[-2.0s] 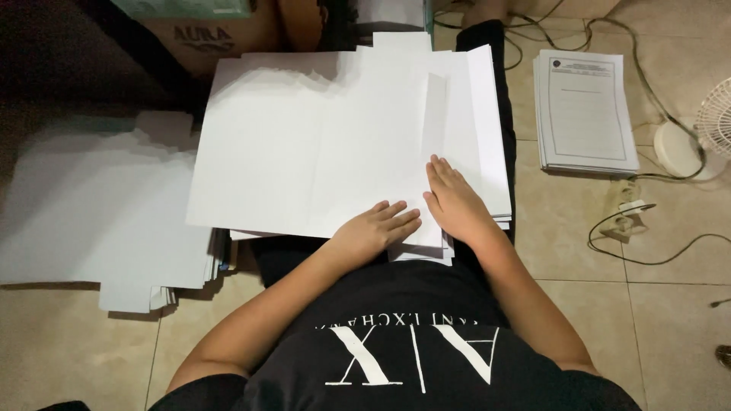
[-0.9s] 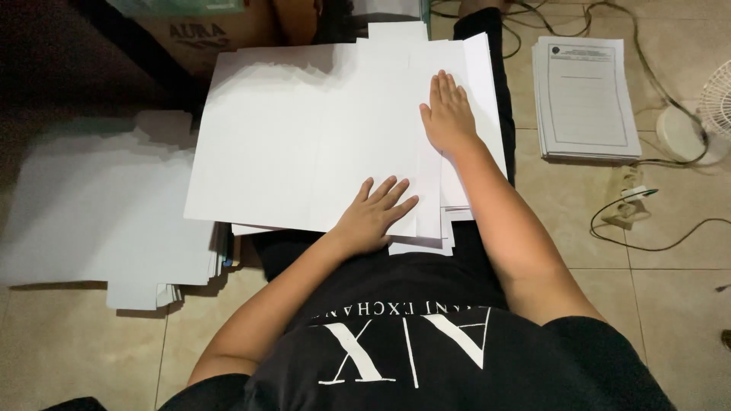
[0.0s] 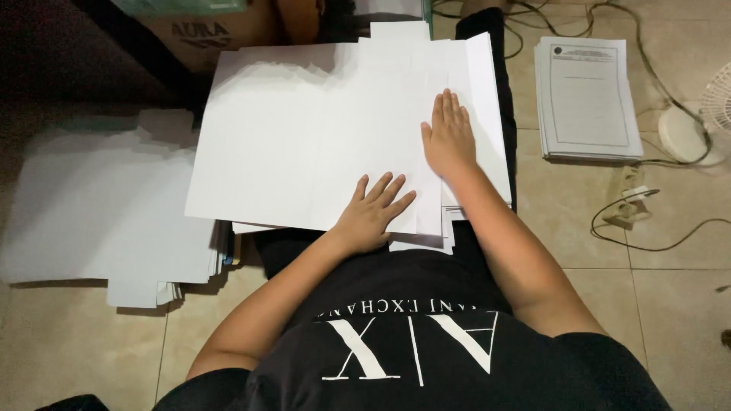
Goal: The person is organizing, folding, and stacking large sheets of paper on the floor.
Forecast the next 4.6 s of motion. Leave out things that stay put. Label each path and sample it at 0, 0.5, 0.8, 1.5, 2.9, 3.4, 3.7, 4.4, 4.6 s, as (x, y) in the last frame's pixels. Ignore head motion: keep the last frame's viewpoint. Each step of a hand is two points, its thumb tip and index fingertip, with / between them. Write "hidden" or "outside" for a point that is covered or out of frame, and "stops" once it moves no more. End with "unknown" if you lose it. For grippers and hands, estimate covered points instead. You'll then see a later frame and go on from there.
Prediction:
white paper folder with printed cover: (324, 144) (325, 143) (324, 145) (329, 143) (444, 183) (364, 120) (365, 127) stops
left hand: (387, 233)/(412, 192) (386, 240)/(414, 197) (382, 234)/(412, 196) (384, 233)/(412, 194) (351, 254)/(385, 264) (281, 106)/(271, 76) (284, 116)/(267, 91) (360, 143)/(345, 107) (370, 149)/(355, 114)
right hand: (425, 120)/(439, 97) (436, 102)/(451, 75) (427, 131)/(440, 106) (431, 102)/(444, 80) (555, 126)/(537, 101) (463, 133)/(475, 106) (430, 142)/(440, 118) (422, 106)/(445, 77) (421, 112)/(443, 83)

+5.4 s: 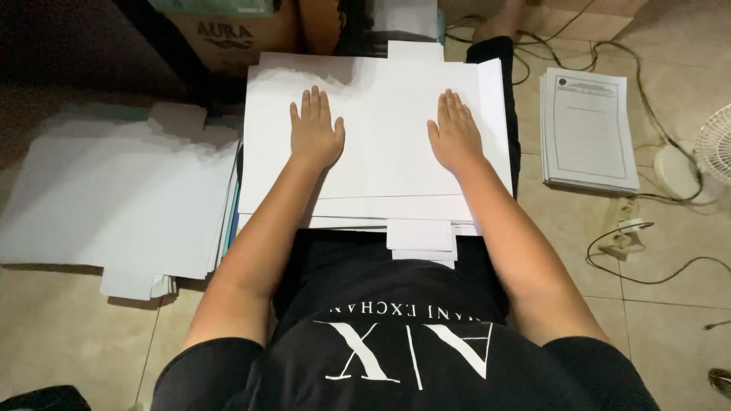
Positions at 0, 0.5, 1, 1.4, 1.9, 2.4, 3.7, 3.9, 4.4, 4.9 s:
left hand: (339, 118)/(323, 97) (325, 150)/(309, 126) (370, 105)/(376, 83) (373, 109)/(375, 87) (330, 138)/(308, 116) (346, 130)/(315, 108) (328, 115)/(320, 95) (331, 116)/(313, 92) (362, 116)/(363, 94) (330, 116)/(305, 96)
right hand: (430, 121)/(443, 98) (446, 156)/(457, 131) (396, 102)/(398, 76) (387, 109)/(400, 81) (431, 133)/(451, 110) (428, 123)/(451, 101) (350, 115)/(359, 89) (405, 103)/(425, 78) (369, 121)/(373, 94) (424, 114)/(441, 90)

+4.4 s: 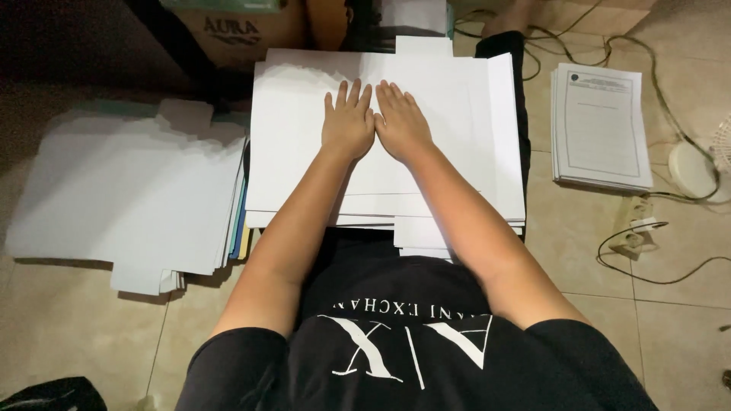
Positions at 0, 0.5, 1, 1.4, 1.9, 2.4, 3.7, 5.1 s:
left hand: (369, 111)/(369, 89) (336, 111)/(311, 91) (355, 108)/(340, 80) (353, 106)/(338, 79) (337, 105)/(325, 81) (364, 131)/(351, 106) (367, 98)/(360, 74) (368, 101)/(357, 74)
right hand: (376, 115)/(380, 88) (430, 108)/(447, 84) (417, 99)/(432, 74) (414, 131)/(431, 102) (430, 98)/(447, 74) (416, 137)/(432, 115) (415, 92)/(432, 69) (403, 95)/(415, 69)

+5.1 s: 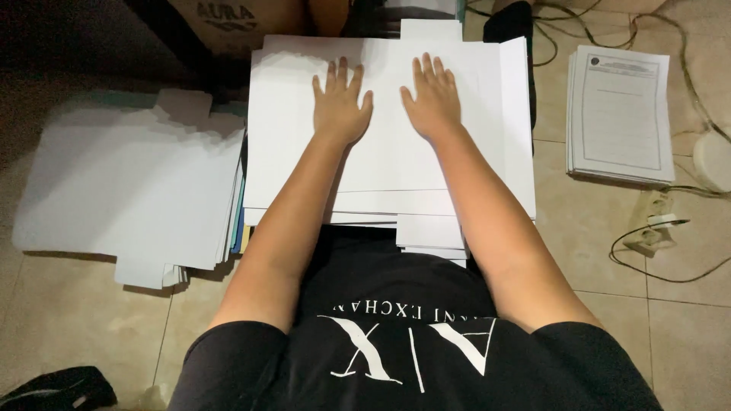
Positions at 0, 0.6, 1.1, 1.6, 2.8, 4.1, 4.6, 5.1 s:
white paper folder with printed cover: (388, 124) (388, 124) (392, 127) (395, 134) (429, 126) (502, 87) (711, 142) (712, 131)
left hand: (368, 94)/(357, 65) (393, 135)/(391, 107) (317, 98)/(306, 76) (393, 145)/(390, 118) (382, 197)/(371, 153) (388, 135)/(424, 103) (429, 152)/(436, 142) (428, 161)/(436, 150)
right hand: (404, 88)/(418, 59) (406, 124)/(424, 96) (450, 106)/(474, 84) (403, 130)/(416, 102) (491, 139)/(482, 124) (500, 174)/(504, 164) (645, 204)/(654, 200) (654, 192)/(668, 187)

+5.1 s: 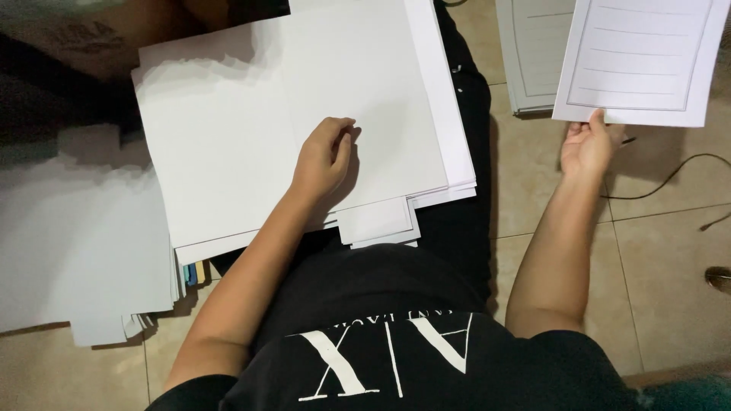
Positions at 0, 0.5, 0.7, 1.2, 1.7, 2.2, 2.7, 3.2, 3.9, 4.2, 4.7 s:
white paper folder with printed cover: (642, 34) (614, 24) (584, 34) (563, 39) (544, 35) stops
glossy white folder sheet: (299, 118) (299, 118) (299, 118) (299, 118) (299, 118) (299, 118) (299, 118) (299, 118) (299, 118) (299, 118) (285, 112)
left hand: (346, 140)/(353, 125) (342, 137)/(351, 124) (342, 138)/(351, 126) (345, 136)/(353, 126) (343, 133)/(351, 122) (343, 135)/(352, 123) (347, 142)/(355, 131) (316, 173)/(314, 143) (207, 148)/(172, 137) stops
right hand: (599, 110)/(614, 101) (589, 79)/(592, 76) (572, 86)/(574, 83) (570, 94)/(571, 96) (466, 48)/(453, 33) (439, 62)/(442, 50) (432, 122)/(438, 112) (421, 132)/(455, 109) (415, 130)/(454, 110) (414, 131)/(452, 109) (432, 135)/(441, 121)

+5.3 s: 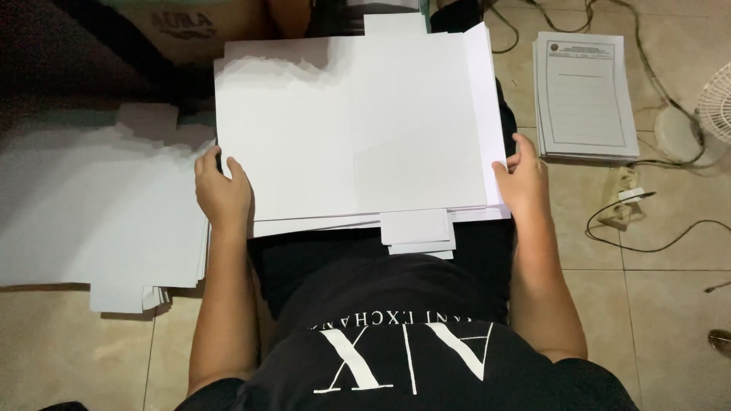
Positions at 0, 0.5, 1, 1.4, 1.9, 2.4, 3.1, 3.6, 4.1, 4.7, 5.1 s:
glossy white folder sheet: (354, 124) (346, 127) (350, 128) (344, 131) (342, 132) (341, 133) (356, 132) (361, 129) (346, 125) (336, 131) (337, 130)
left hand: (229, 161)/(219, 151) (228, 162)/(215, 153) (227, 162)/(217, 151) (225, 163)/(216, 153) (226, 164)/(217, 154) (225, 166)/(216, 156) (244, 160)/(233, 145) (300, 151)/(331, 156) (316, 165)/(289, 122) (382, 123)/(383, 100) (381, 116)/(377, 91)
right hand: (498, 166)/(515, 141) (446, 176)/(478, 156) (452, 173)/(477, 150) (463, 158)/(461, 149) (443, 174)/(434, 152) (425, 184)/(411, 165) (484, 173)/(482, 152) (419, 185)/(415, 136) (392, 184)/(398, 152) (390, 113)/(401, 85) (397, 160)/(406, 131)

